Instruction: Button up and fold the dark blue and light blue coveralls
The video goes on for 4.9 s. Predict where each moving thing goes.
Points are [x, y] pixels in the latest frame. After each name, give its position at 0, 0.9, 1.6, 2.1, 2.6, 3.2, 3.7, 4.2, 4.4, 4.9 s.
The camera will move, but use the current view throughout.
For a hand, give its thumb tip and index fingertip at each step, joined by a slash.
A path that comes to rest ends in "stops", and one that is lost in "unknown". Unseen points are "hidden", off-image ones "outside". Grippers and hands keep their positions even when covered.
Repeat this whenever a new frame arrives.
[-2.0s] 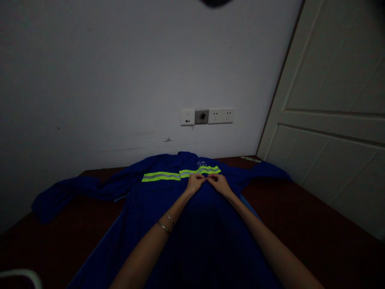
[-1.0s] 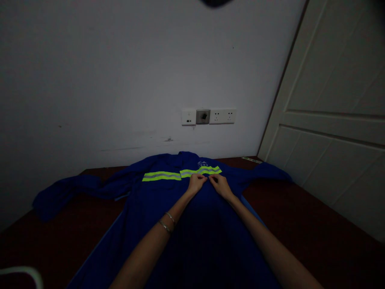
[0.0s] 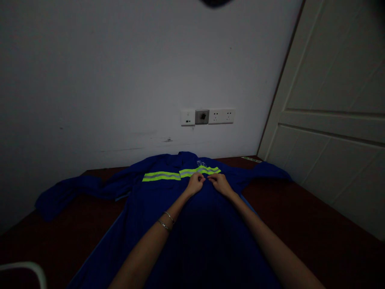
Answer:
left hand: [204, 179]/[205, 180] [205, 178]/[206, 180] [203, 176]/[205, 177] [203, 175]/[206, 177] [206, 177]/[207, 177] [205, 178]/[208, 176] [204, 178]/[207, 177] [206, 179]/[203, 173] [206, 179]/[201, 175] [200, 172]/[200, 168]

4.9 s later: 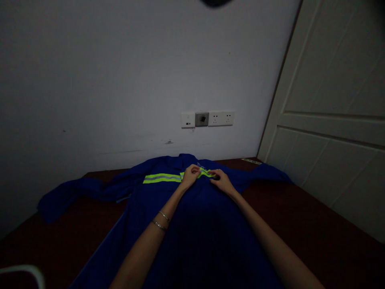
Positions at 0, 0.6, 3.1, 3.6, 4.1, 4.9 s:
dark blue coverall with reflective stripes: [192, 214] [177, 217] [169, 237] [168, 251] [175, 243] [172, 249]
left hand: [201, 174]/[200, 170] [151, 195]/[149, 185] unknown
right hand: [211, 180]/[208, 174] [192, 191]/[189, 181] [163, 235]/[159, 214] [189, 189]/[185, 186] [196, 218]/[190, 200] [198, 222]/[186, 215]

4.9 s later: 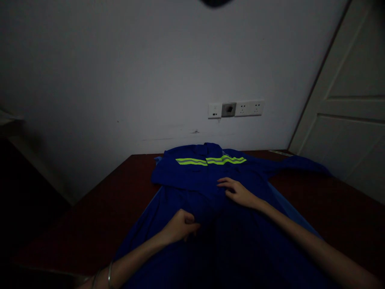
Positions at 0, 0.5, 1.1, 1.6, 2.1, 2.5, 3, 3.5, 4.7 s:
left hand: [202, 223]/[195, 232] [195, 219]/[205, 215] [214, 184]/[217, 183] [213, 190]/[216, 190] [212, 190]/[214, 191] [214, 185]/[213, 185] [213, 187]/[213, 186] [209, 187]/[215, 188] [212, 185]/[212, 184]
right hand: [226, 193]/[216, 187] [220, 187]/[217, 183] [218, 178]/[214, 174] [218, 185]/[215, 181] [217, 182]/[215, 181] [217, 184]/[215, 184] [215, 181]/[214, 182] [218, 176]/[217, 177] [216, 179]/[214, 183]

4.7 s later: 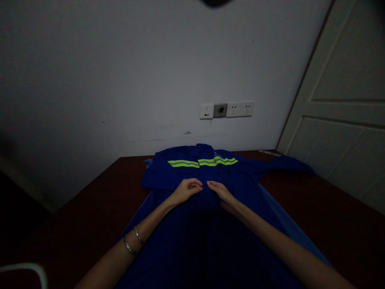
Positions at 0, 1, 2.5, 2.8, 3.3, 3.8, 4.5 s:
left hand: [203, 190]/[203, 187] [198, 183]/[196, 183] [197, 180]/[193, 186] [199, 185]/[198, 188] [197, 184]/[197, 187] [200, 186]/[201, 188] [196, 185]/[196, 190]

